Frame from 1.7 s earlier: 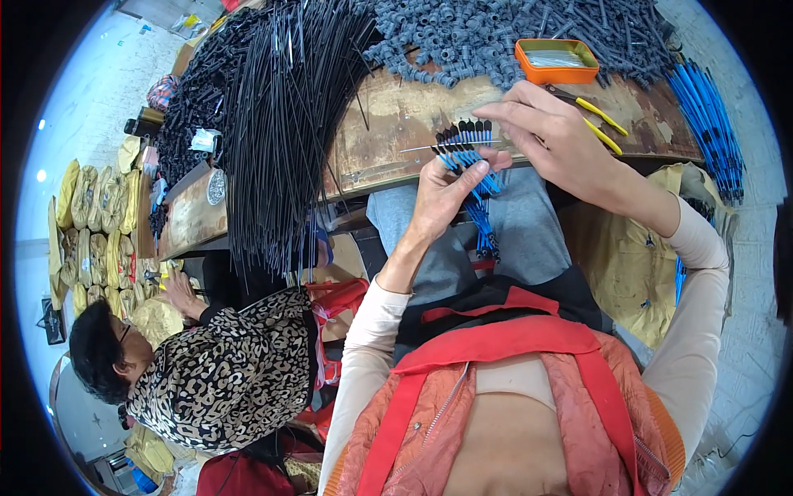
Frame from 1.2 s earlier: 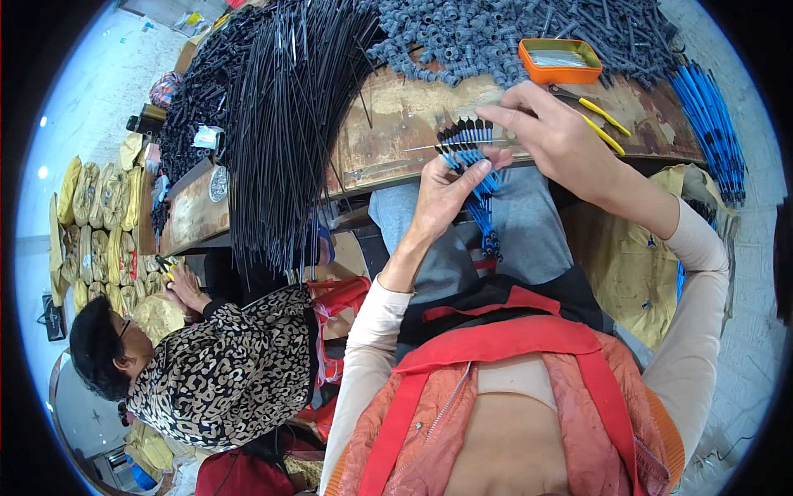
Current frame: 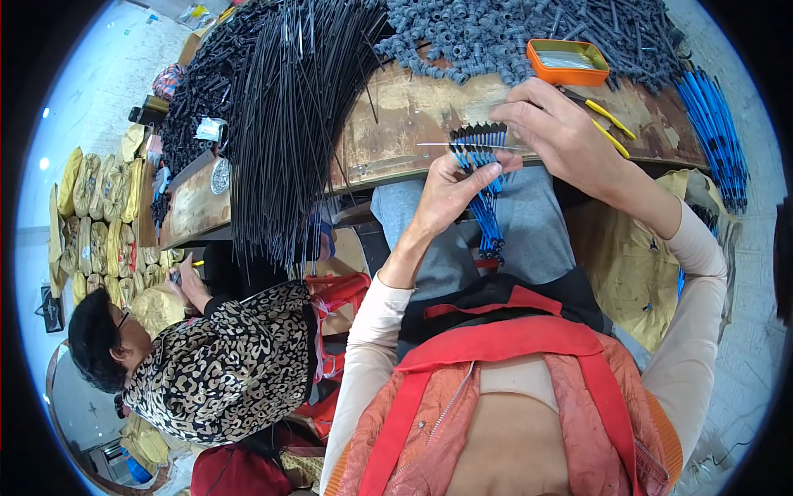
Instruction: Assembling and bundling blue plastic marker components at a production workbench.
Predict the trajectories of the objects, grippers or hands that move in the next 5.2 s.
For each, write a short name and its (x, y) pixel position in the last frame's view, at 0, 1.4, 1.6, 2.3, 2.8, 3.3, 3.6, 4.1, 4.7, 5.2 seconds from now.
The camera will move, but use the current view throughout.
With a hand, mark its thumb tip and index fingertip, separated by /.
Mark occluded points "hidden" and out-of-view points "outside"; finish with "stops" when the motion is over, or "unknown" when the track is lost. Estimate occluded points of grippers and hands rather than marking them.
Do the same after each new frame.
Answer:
bundle of blue ribs with black tips: (484, 191) (484, 191) (488, 192) (478, 158) (465, 206) (464, 190) (446, 172) (457, 204) (465, 207) (465, 212)
left hand: (497, 169)/(508, 157) (498, 168)/(507, 155) (505, 171)/(514, 160) (514, 156)/(512, 102) (479, 191)/(486, 177) (480, 172)/(477, 145) (413, 177)/(403, 160) (472, 185)/(467, 142) (471, 192)/(473, 148) (470, 197)/(479, 159)
right hand: (522, 128)/(500, 113) (524, 129)/(492, 106) (537, 123)/(513, 104) (530, 175)/(459, 192) (518, 173)/(488, 181) (451, 165)/(439, 156) (437, 141)/(425, 136) (458, 194)/(445, 186) (463, 207)/(447, 200) (548, 80)/(540, 66)

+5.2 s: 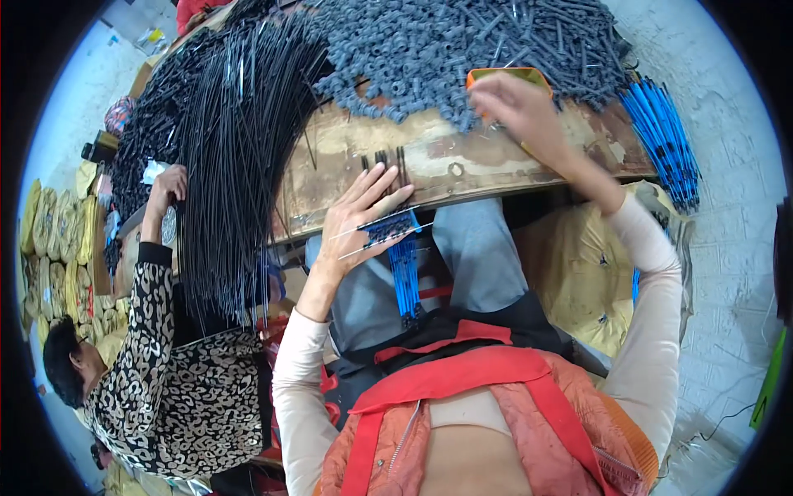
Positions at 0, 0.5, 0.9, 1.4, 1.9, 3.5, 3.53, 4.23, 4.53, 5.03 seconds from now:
bundle of blue ribs with black tips: (399, 246) (404, 246) (407, 244) (404, 240) (404, 240) (405, 169) (410, 181) (454, 205) (433, 176) (424, 177)
thin metal wire: hidden (516, 64) (417, 139) (402, 148) (397, 150) hidden hidden (446, 121) (434, 122) (416, 125)
left hand: (404, 230)/(412, 189) (407, 228)/(412, 190) (409, 227)/(415, 186) (401, 227)/(411, 184) (404, 225)/(413, 182) (433, 228)/(434, 195) (438, 235)/(440, 206) (476, 251)/(465, 248) (414, 216)/(421, 202) (396, 91)/(391, 61)
right hand: (478, 102)/(472, 91) (524, 82)/(522, 78) (433, 150)/(414, 142) (427, 157)/(405, 144) (423, 153)/(407, 144) (380, 177)/(370, 148) (384, 178)/(371, 151) (436, 192)/(420, 171) (415, 174)/(404, 161) (416, 175)/(392, 161)

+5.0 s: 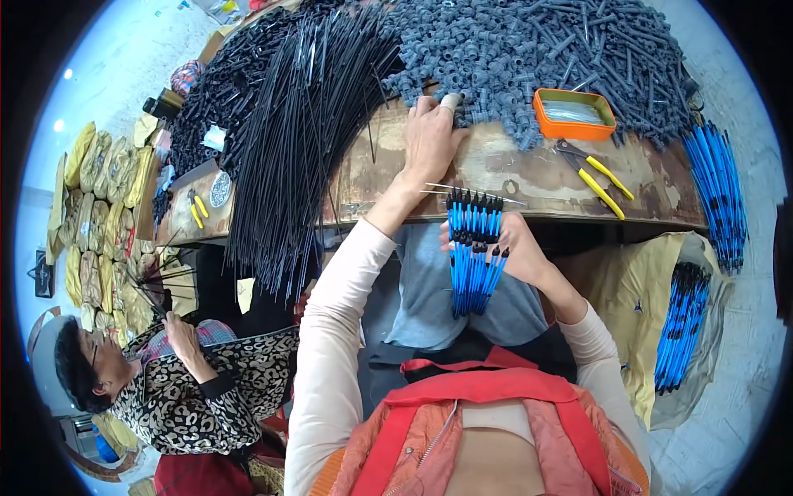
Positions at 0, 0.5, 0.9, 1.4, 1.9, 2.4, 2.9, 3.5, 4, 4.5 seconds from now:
bundle of blue ribs with black tips: (475, 250) (476, 256) (469, 263) (467, 258) (466, 257) (462, 255) (460, 255) (461, 254) (458, 254) (462, 259)
thin metal wire: (476, 195) (467, 186) (462, 191) (461, 190) (458, 185) (459, 184) (455, 182) (451, 182) (442, 184) (444, 191)
left hand: (460, 131)/(459, 98) (432, 201)/(421, 167) (414, 187)/(415, 161) (418, 186)/(420, 157) (417, 185)/(424, 168) (415, 185)/(419, 166) (396, 186)/(417, 169) (432, 195)/(418, 165) (423, 197)/(413, 172) (430, 206)/(419, 177)
right hand: (467, 251)/(447, 226) (463, 250)/(450, 230) (456, 254)/(443, 231) (453, 240)/(443, 224) (452, 244)/(441, 228) (450, 237)/(442, 223) (447, 241)/(438, 223) (446, 236)/(436, 218) (453, 236)/(455, 208) (450, 247)/(461, 204)

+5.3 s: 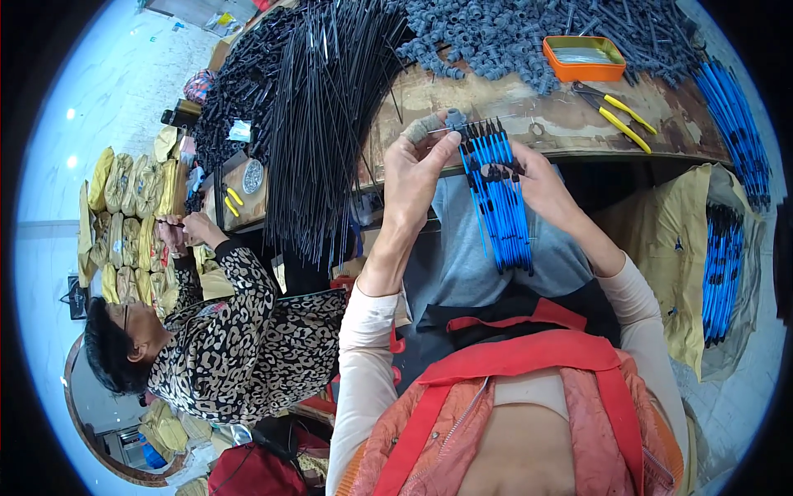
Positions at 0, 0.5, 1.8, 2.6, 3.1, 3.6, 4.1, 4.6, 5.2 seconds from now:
bundle of blue ribs with black tips: (497, 195) (498, 199) (499, 238) (497, 267) (490, 266) (488, 280) (492, 276) (493, 271) (476, 275)
gray plastic hub: (456, 122) (456, 122) (465, 182) (465, 207) (459, 203) (450, 221) (451, 213) (455, 210) (434, 225)
thin metal wire: (471, 125) (472, 126) (490, 169) (484, 210) (482, 201) (477, 216) (477, 207) (476, 204) (460, 220)
left hand: (457, 138)/(443, 115) (457, 139)/(447, 118) (447, 192)/(467, 160) (447, 214)/(441, 196) (449, 231)/(450, 202) (463, 246)/(446, 219) (467, 232)/(450, 215) (469, 239)/(452, 212) (431, 246)/(424, 217)
right hand: (485, 173)/(481, 150) (482, 173)/(481, 162) (493, 230)/(490, 227) (488, 254)/(480, 250) (480, 248)/(475, 245) (475, 264)/(475, 257) (476, 258)/(477, 249) (488, 247)/(485, 238) (475, 261)/(477, 252)

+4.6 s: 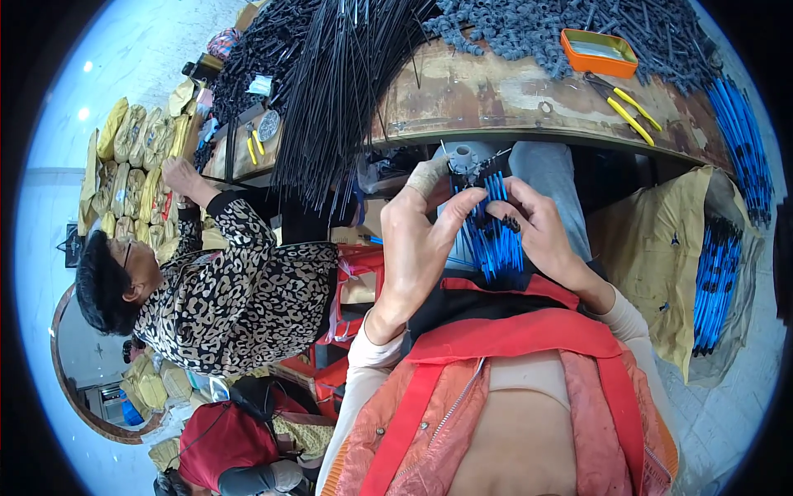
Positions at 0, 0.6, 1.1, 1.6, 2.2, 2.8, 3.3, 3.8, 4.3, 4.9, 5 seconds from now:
bundle of blue ribs with black tips: (493, 228) (476, 231) (466, 236) (467, 238) (475, 229) (508, 181) (508, 177) (506, 180) (498, 175) stops
gray plastic hub: (462, 160) (440, 174) (424, 180) (419, 179) (440, 164) (495, 97) (480, 84) (475, 78) stops
thin metal wire: (483, 162) (466, 176) (451, 178) (449, 179) (463, 166) hidden hidden (492, 115) (485, 118) (490, 113) (490, 111)
left hand: (473, 189)/(460, 164) (435, 194)/(432, 168) (439, 194)/(422, 182) (444, 191)/(426, 174) (460, 176)/(442, 164) (488, 84)/(493, 101) (478, 68)/(468, 54) (459, 108)/(491, 121) (466, 116)/(478, 114) (469, 114)/(475, 105) (480, 119)/(482, 105)
right hand: (491, 207)/(488, 199) (476, 220)/(479, 212) (466, 223)/(467, 213) (463, 226)/(456, 201) (461, 223)/(467, 182) (498, 142)/(479, 133) (497, 138)/(482, 136) (500, 149)/(480, 136) (497, 143)/(487, 127) (503, 138)/(499, 123) (503, 138)/(498, 124)

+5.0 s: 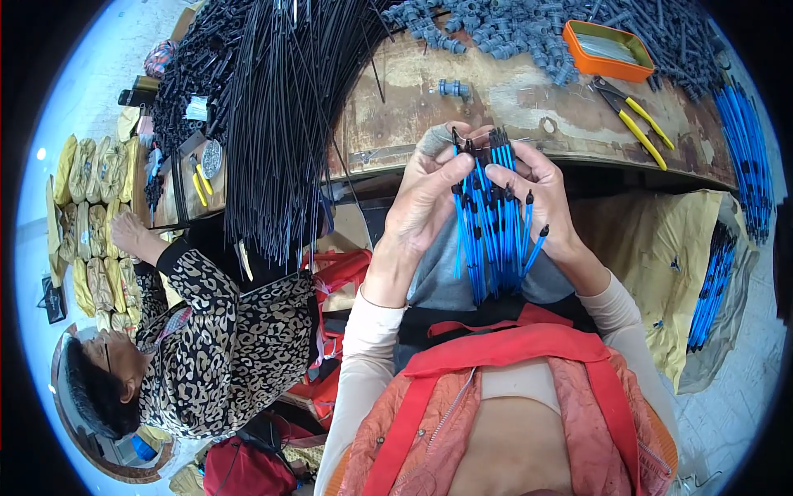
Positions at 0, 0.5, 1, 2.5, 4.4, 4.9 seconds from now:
bundle of blue ribs with black tips: (492, 217) (493, 215) (492, 221) (491, 219) (522, 220) (515, 226)
thin metal wire: (476, 136) (471, 131) (478, 137) (480, 135) (531, 130) (499, 146)
left hand: (465, 155)/(465, 129) (471, 150)/(458, 132) (439, 103)/(459, 79) (455, 141)/(444, 107) (483, 171)/(476, 139) (518, 266)/(505, 219)
right hand: (492, 171)/(484, 146) (487, 171)/(485, 144) (491, 178)/(483, 153) (490, 175)/(484, 149) (503, 200)/(502, 169) (508, 217)/(508, 185)

